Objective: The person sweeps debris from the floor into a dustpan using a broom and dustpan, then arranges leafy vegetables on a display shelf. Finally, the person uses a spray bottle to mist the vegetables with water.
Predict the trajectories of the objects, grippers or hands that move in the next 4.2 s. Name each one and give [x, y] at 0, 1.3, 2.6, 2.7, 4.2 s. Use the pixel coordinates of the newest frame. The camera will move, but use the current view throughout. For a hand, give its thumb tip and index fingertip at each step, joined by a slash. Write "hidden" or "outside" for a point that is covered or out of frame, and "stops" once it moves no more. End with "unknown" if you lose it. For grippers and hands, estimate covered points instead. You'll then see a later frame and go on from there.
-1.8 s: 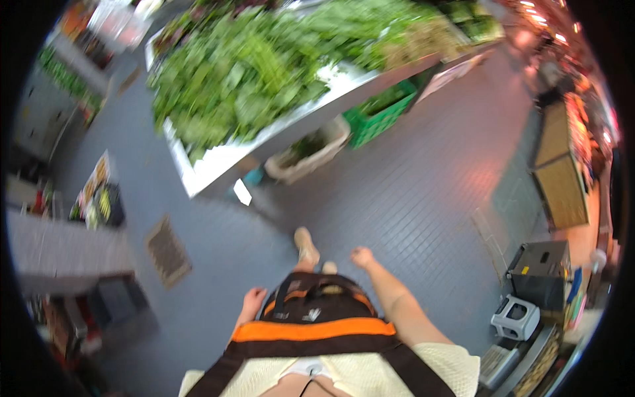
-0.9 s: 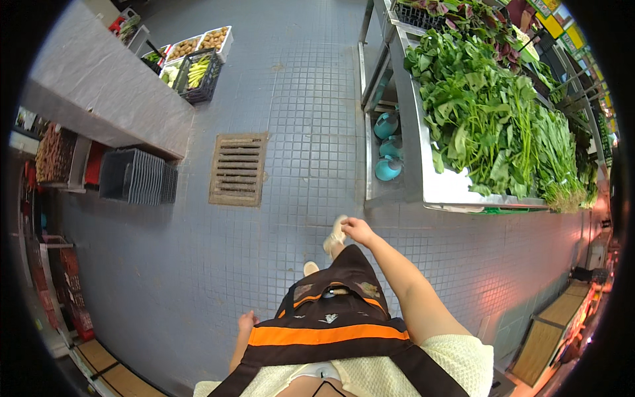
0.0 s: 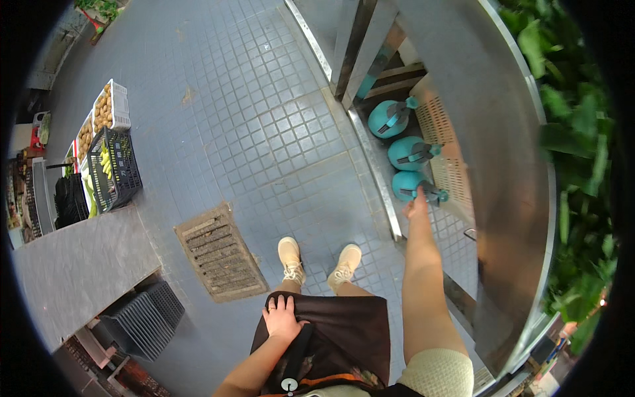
turquoise pump spray bottle: [409, 186] hidden hidden hidden outside

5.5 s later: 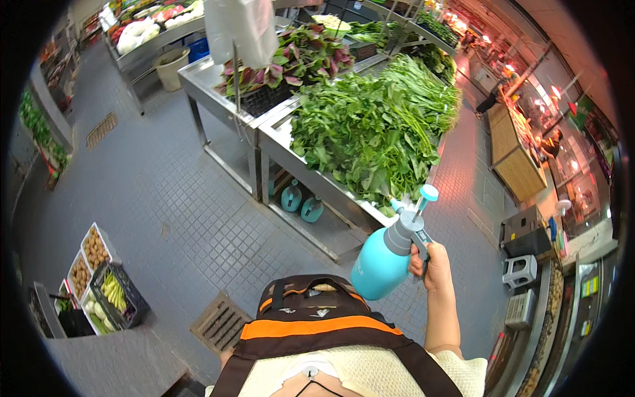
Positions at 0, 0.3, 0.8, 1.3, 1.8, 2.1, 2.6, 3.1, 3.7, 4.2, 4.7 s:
turquoise pump spray bottle: [385, 260] [414, 253] [422, 222] [428, 201] [430, 198] [430, 199] [431, 198] [425, 199] [379, 210] [252, 184] [196, 118]
handful of green water spinach: [365, 149] [365, 149] [365, 149] [365, 149] [371, 149] [384, 147] [371, 146] stops
left hand: [233, 334]/[237, 336] [231, 308]/[234, 312] [275, 246]/[274, 247] [390, 128]/[393, 126] [384, 164]/[389, 154] [398, 154]/[403, 151] [391, 124]/[400, 116] [326, 104]/[323, 95] [219, 301]/[214, 307] [164, 274]/[164, 276] [145, 238]/[146, 243]
right hand: [425, 244]/[415, 252] [456, 246]/[445, 250] [458, 218]/[447, 223] [452, 210]/[442, 215] [454, 211]/[441, 220] [454, 212]/[440, 221] [451, 212]/[439, 218] [448, 210]/[441, 213] [424, 201]/[414, 209] [292, 148]/[280, 156] [215, 105]/[210, 110]

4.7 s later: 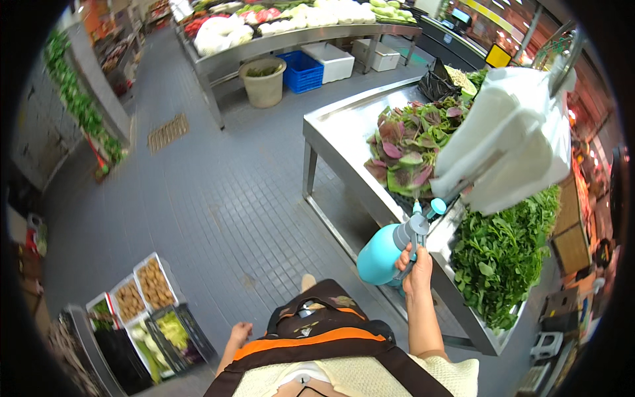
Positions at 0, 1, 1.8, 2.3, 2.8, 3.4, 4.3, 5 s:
turquoise pump spray bottle: [385, 253] [322, 133] [333, 71] [375, 69] [393, 58] [399, 52] stops
tied bunch of red-green amaranth: [432, 119] [432, 119] [432, 119] [432, 119] [463, 145] [472, 124] [484, 122] [475, 108]
left hand: [251, 324]/[250, 327] [235, 117]/[235, 119] [336, 82]/[334, 83] [414, 107]/[420, 108] [429, 122]/[439, 125] [441, 98]/[450, 94] [447, 91]/[451, 101] [446, 91]/[454, 97]
right hand: [419, 248]/[410, 250] [362, 139]/[352, 133] [339, 65]/[333, 65] [368, 65]/[364, 66] [383, 47]/[381, 49] [389, 39]/[387, 42] [386, 33]/[383, 37] [393, 35]/[388, 39]

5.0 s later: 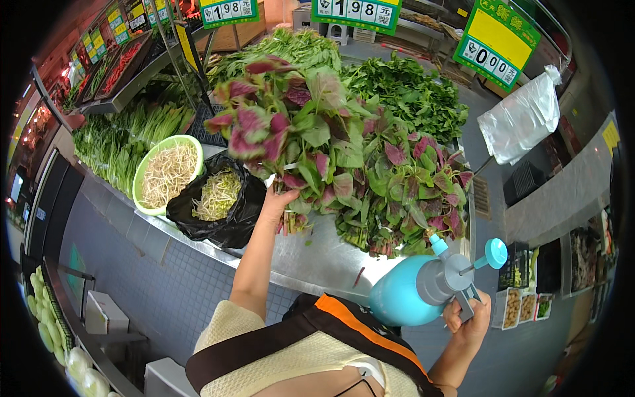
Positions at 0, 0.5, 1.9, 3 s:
turquoise pump spray bottle: [413, 290] [515, 271] [448, 323] [501, 319]
tied bunch of red-green amaranth: [288, 134] hidden [321, 127] [296, 155]
right hand: [472, 300]/[456, 311] [531, 283]/[508, 295] [509, 330]/[492, 344] [539, 314]/[530, 323]

